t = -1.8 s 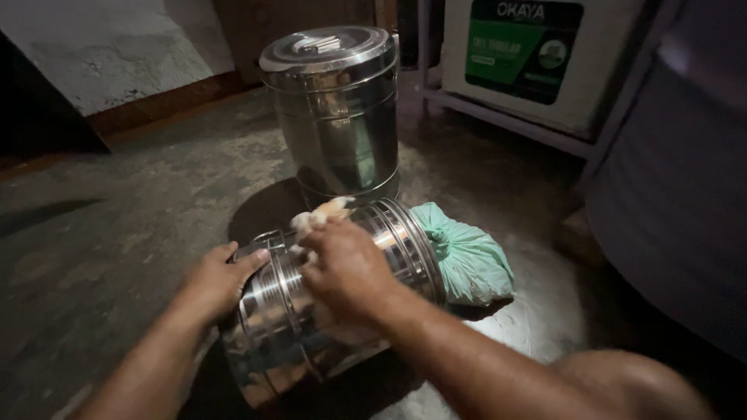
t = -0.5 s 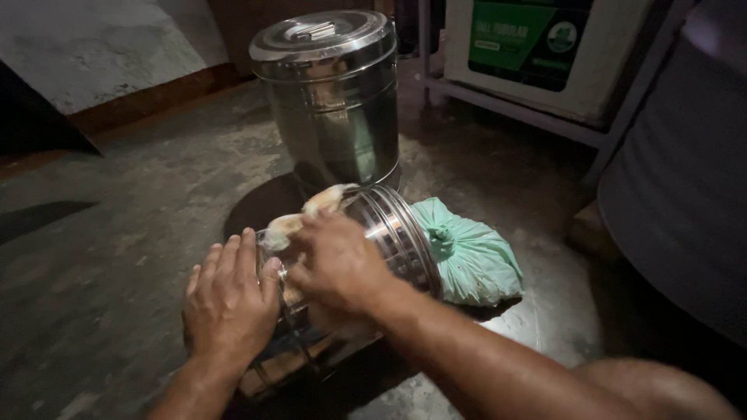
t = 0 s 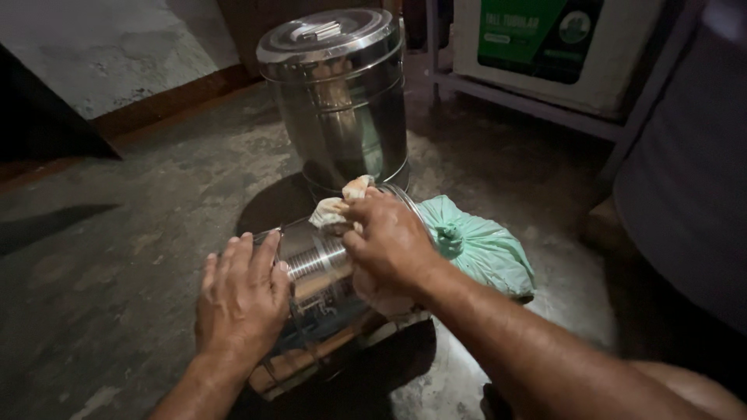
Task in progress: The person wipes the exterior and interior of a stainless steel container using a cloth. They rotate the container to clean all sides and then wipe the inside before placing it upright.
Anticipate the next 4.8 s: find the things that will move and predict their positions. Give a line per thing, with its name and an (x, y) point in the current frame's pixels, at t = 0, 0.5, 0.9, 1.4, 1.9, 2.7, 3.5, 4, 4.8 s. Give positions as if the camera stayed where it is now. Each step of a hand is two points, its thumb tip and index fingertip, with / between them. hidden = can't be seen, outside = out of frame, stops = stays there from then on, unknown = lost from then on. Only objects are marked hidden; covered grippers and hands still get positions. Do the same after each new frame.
white and orange cloth: (349, 215) (340, 219) (330, 222) (353, 210) (370, 207) (352, 210) (317, 228) (343, 212) (347, 254)
left hand: (281, 264)/(268, 232) (298, 258)/(282, 226) (309, 260)/(288, 227) (311, 260)/(286, 225) (312, 261)/(288, 226) (315, 263)/(292, 226) (309, 265)/(290, 226) (314, 263)/(291, 227) (344, 219)/(333, 191)
right hand: (346, 235)/(342, 217) (346, 239)/(346, 226) (322, 269)/(328, 242) (347, 238)/(352, 208) (361, 226)/(364, 211) (349, 241)/(351, 226) (312, 271)/(309, 240) (337, 251)/(337, 224) (356, 182)/(327, 202)

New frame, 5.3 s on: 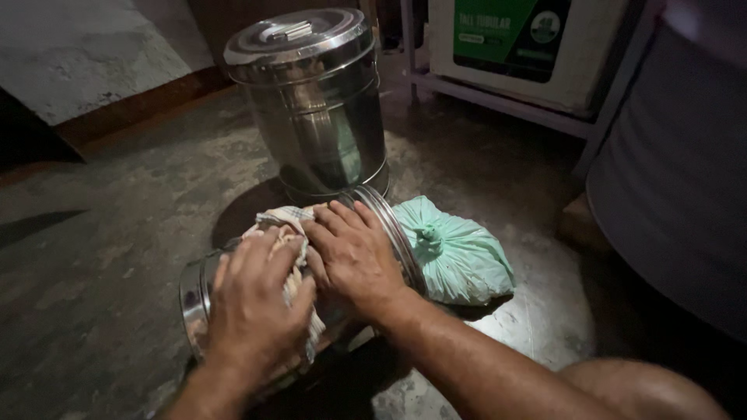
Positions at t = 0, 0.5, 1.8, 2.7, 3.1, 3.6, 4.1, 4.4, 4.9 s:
ribbed stainless steel container: (303, 288) (306, 278) (299, 271) (303, 272) (293, 275) (294, 280) (295, 280) (297, 283) (311, 302)
white and orange cloth: (292, 262) (279, 269) (289, 236) (299, 239) (315, 230) (335, 222) (322, 229) (338, 226) (343, 221)
left hand: (309, 279)/(298, 238) (286, 300)/(271, 258) (269, 208)/(275, 196) (272, 250)/(263, 226) (289, 256)/(268, 224) (287, 255)/(264, 222) (286, 259)/(266, 222) (284, 271)/(257, 234) (271, 283)/(243, 263)
right hand: (307, 254)/(306, 220) (305, 256)/(307, 222) (303, 258)/(299, 201) (314, 294)/(319, 244) (320, 318)/(314, 224) (335, 249)/(338, 207) (328, 263)/(328, 217) (347, 242)/(347, 211) (355, 226)/(354, 194)

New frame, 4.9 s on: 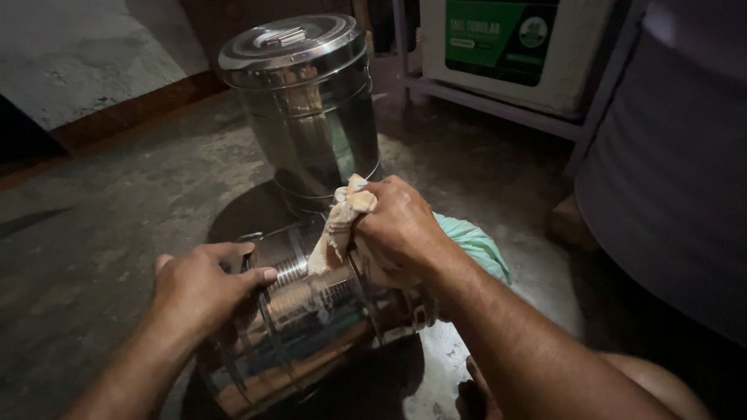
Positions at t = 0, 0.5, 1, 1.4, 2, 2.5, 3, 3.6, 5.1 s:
ribbed stainless steel container: (312, 301) (310, 292) (308, 295) (322, 290) (313, 280) (315, 291) (313, 290) (310, 293) (319, 309)
white and orange cloth: (343, 220) (284, 254) (325, 228) (271, 271) (234, 289) (279, 258) (319, 226) (299, 242) (344, 221)
left hand: (271, 283)/(242, 263) (253, 257)/(243, 236) (251, 254)/(243, 232) (245, 255)/(241, 234) (200, 228)/(231, 229) (234, 245)/(234, 234) (253, 257)/(237, 234) (251, 261)/(238, 235) (261, 262)/(217, 261)
right hand: (355, 226)/(354, 194) (295, 292)/(281, 234) (327, 247)/(321, 212) (269, 328)/(256, 258) (236, 354)/(217, 291) (270, 292)/(281, 231) (324, 247)/(328, 210) (306, 263)/(312, 227) (360, 217)/(353, 202)

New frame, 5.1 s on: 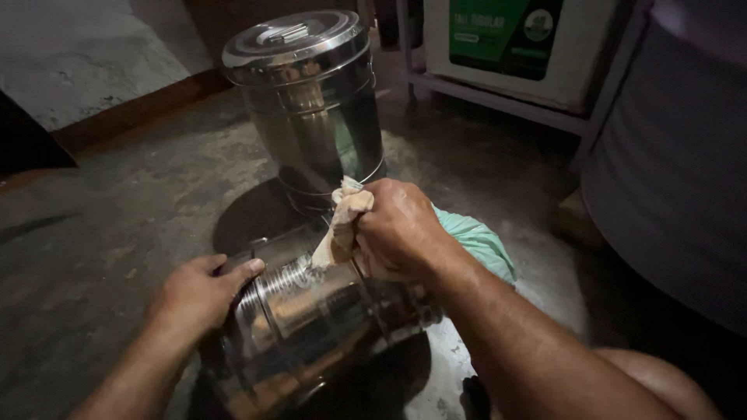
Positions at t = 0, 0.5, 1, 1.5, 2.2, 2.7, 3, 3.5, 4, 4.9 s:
white and orange cloth: (344, 220) (291, 246) (303, 237) (260, 278) (281, 250) (282, 248) (326, 217) (283, 242) (299, 238) (295, 235)
left hand: (261, 262)/(217, 260) (233, 257)/(223, 252) (231, 254)/(231, 250) (237, 245)/(238, 255) (256, 251)/(246, 245) (258, 253)/(247, 242) (257, 252)/(244, 242) (256, 258)/(245, 239) (255, 256)/(245, 242) (250, 262)/(240, 247)
right hand: (360, 217)/(354, 201) (300, 286)/(304, 246) (298, 262)/(309, 224) (267, 299)/(248, 271) (280, 279)/(281, 247) (277, 282)/(280, 237) (346, 225)/(336, 209) (271, 264)/(276, 250) (290, 255)/(299, 249) (298, 251)/(300, 256)

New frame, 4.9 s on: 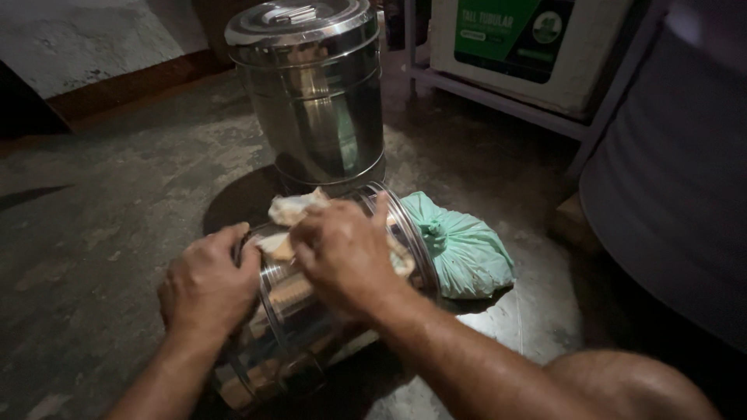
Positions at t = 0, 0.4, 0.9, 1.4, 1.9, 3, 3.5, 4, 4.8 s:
ribbed stainless steel container: (319, 296) (310, 299) (314, 313) (321, 309) (318, 303) (330, 300) (324, 300) (323, 300) (323, 293)
white and orange cloth: (294, 226) (337, 199) (341, 203) (338, 205) (333, 203) (245, 251) (291, 230) (301, 222) (289, 231)
left hand: (246, 253)/(236, 238) (238, 266)/(225, 246) (224, 260)/(201, 242) (228, 253)/(227, 246) (228, 254)/(224, 248) (216, 253)/(225, 236) (215, 256)/(226, 240) (218, 256)/(229, 240) (227, 250)/(232, 237)
right hand: (297, 243)/(299, 248) (340, 213)/(339, 210) (351, 206)/(349, 195) (341, 208)/(346, 195) (337, 211)/(339, 204) (234, 323)/(230, 273) (287, 274)/(298, 255) (298, 251)/(299, 230) (286, 262)/(289, 242)

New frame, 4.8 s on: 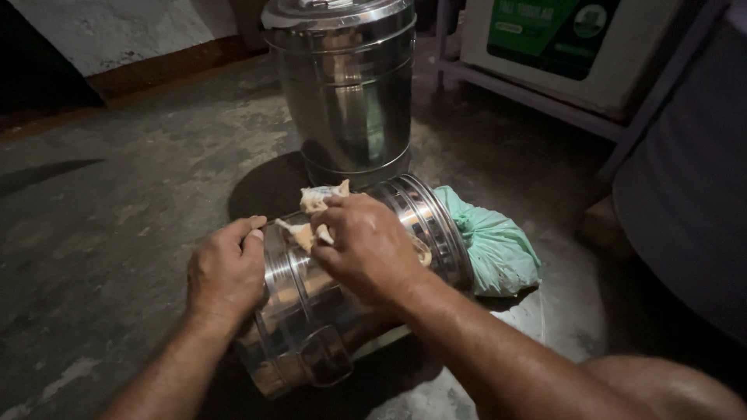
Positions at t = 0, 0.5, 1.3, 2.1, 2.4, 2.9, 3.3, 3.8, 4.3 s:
ribbed stainless steel container: (345, 283) (348, 291) (360, 271) (352, 284) (351, 285) (354, 282) (351, 286) stops
white and orange cloth: (319, 218) (310, 228) (305, 225) (292, 240) (292, 234) (281, 240) (316, 221) (312, 222) (293, 239)
right hand: (314, 249)/(317, 229) (308, 262)/(307, 233) (309, 256)/(306, 230) (296, 283)/(296, 259) (301, 270)/(303, 251) (280, 288)/(276, 262) (313, 254)/(316, 241) (308, 255)/(312, 234) (298, 290)/(293, 267)

